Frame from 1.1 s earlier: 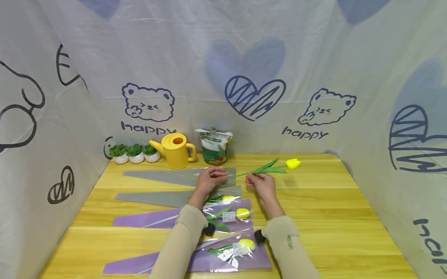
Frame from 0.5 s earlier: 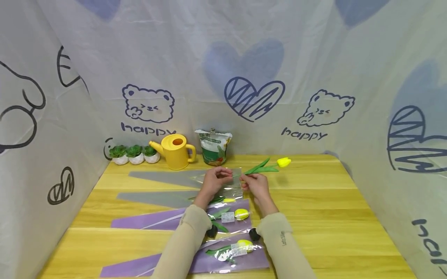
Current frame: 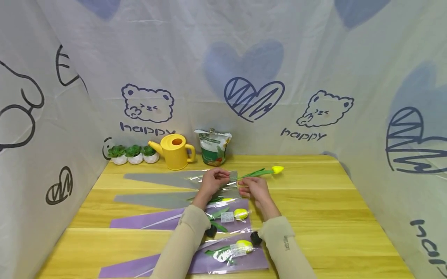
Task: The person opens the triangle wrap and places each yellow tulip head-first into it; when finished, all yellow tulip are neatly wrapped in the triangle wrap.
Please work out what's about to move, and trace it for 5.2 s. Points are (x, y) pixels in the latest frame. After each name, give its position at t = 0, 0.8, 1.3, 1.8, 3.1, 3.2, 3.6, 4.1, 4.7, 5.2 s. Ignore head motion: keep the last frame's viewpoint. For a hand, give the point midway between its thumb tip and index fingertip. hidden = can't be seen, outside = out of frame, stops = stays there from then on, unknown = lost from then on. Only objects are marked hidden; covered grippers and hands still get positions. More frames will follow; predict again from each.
yellow tulip: (251, 174) (251, 178) (252, 179) (253, 181) (250, 179) (248, 177) (244, 175) (238, 177) (232, 178) (230, 180)
right hand: (240, 177) (268, 159) (265, 173) (266, 177) (263, 175) (261, 174) (257, 173) (252, 174) (244, 175) (243, 177)

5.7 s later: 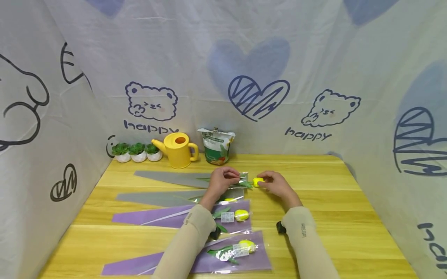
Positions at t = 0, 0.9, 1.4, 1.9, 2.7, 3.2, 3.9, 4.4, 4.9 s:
yellow tulip: (234, 183) (234, 183) (229, 180) (226, 180) (227, 177) (227, 175) (227, 178) (227, 179) (226, 183)
left hand: (237, 175) (237, 175) (238, 174) (239, 174) (222, 176) (225, 172) (230, 174) (236, 176) (235, 177)

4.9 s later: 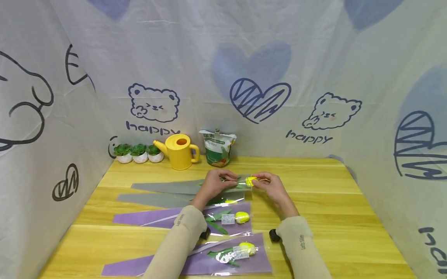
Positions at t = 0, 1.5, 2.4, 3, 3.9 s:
yellow tulip: (227, 184) (220, 187) (216, 186) stops
left hand: (236, 178) (240, 179) (237, 176) (229, 176) (223, 175)

